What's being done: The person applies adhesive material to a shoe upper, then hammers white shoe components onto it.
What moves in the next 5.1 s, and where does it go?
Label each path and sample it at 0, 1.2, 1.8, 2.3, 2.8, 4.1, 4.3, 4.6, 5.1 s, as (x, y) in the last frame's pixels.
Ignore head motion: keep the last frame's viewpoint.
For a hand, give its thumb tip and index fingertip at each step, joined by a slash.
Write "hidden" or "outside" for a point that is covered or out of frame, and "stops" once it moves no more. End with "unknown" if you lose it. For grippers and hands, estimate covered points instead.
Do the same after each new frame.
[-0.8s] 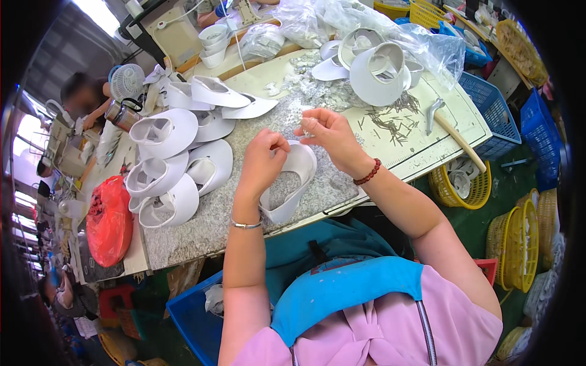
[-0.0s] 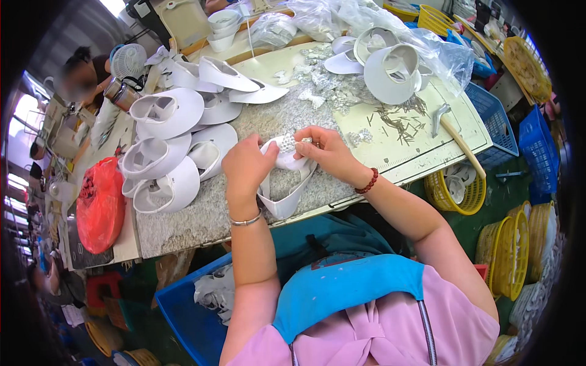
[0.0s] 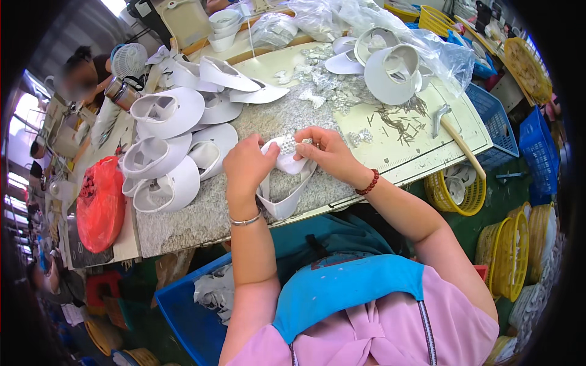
white shoe upper: (287, 180) (315, 171) (323, 165) (329, 169) (328, 164) (329, 162) (326, 163) (327, 163) (325, 169)
white beaded shoe ornament: (288, 144) (318, 183) (327, 182) (340, 174) (341, 168) (340, 165) (339, 165) (337, 167) (333, 174)
left hand: (269, 144)/(258, 143) (309, 170)/(304, 156) (318, 180)/(323, 164) (323, 178)/(325, 167) (325, 167)/(318, 149) (323, 175)/(325, 162) (325, 173)/(325, 160) (325, 172)/(326, 155) (315, 175)/(311, 164)
right hand: (295, 147)/(292, 142) (331, 183)/(326, 176) (333, 181)/(339, 173) (335, 183)/(341, 165) (336, 169)/(341, 160) (334, 175)/(337, 159) (336, 169)/(339, 157) (340, 169)/(343, 161) (337, 173)/(337, 164)

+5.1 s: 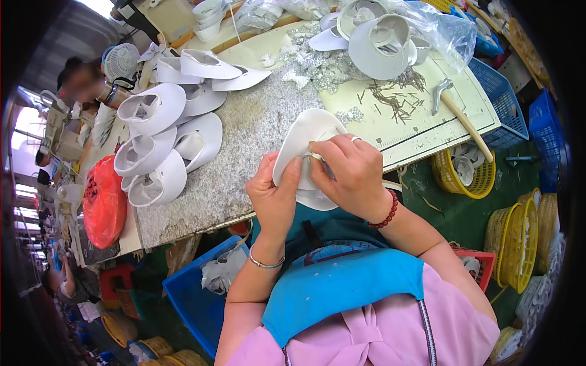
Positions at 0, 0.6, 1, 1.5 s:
white shoe upper: (308, 154) (316, 148) (325, 147) (327, 138)
white beaded shoe ornament: (316, 158) (327, 166) (334, 171) (334, 164)
left hand: (298, 160)/(295, 149) (304, 175)/(303, 155) (313, 180)/(313, 149) (319, 177)/(315, 143)
right hand: (320, 157)/(319, 149) (317, 161)/(324, 155) (320, 161)/(329, 158) (323, 153)/(327, 147)

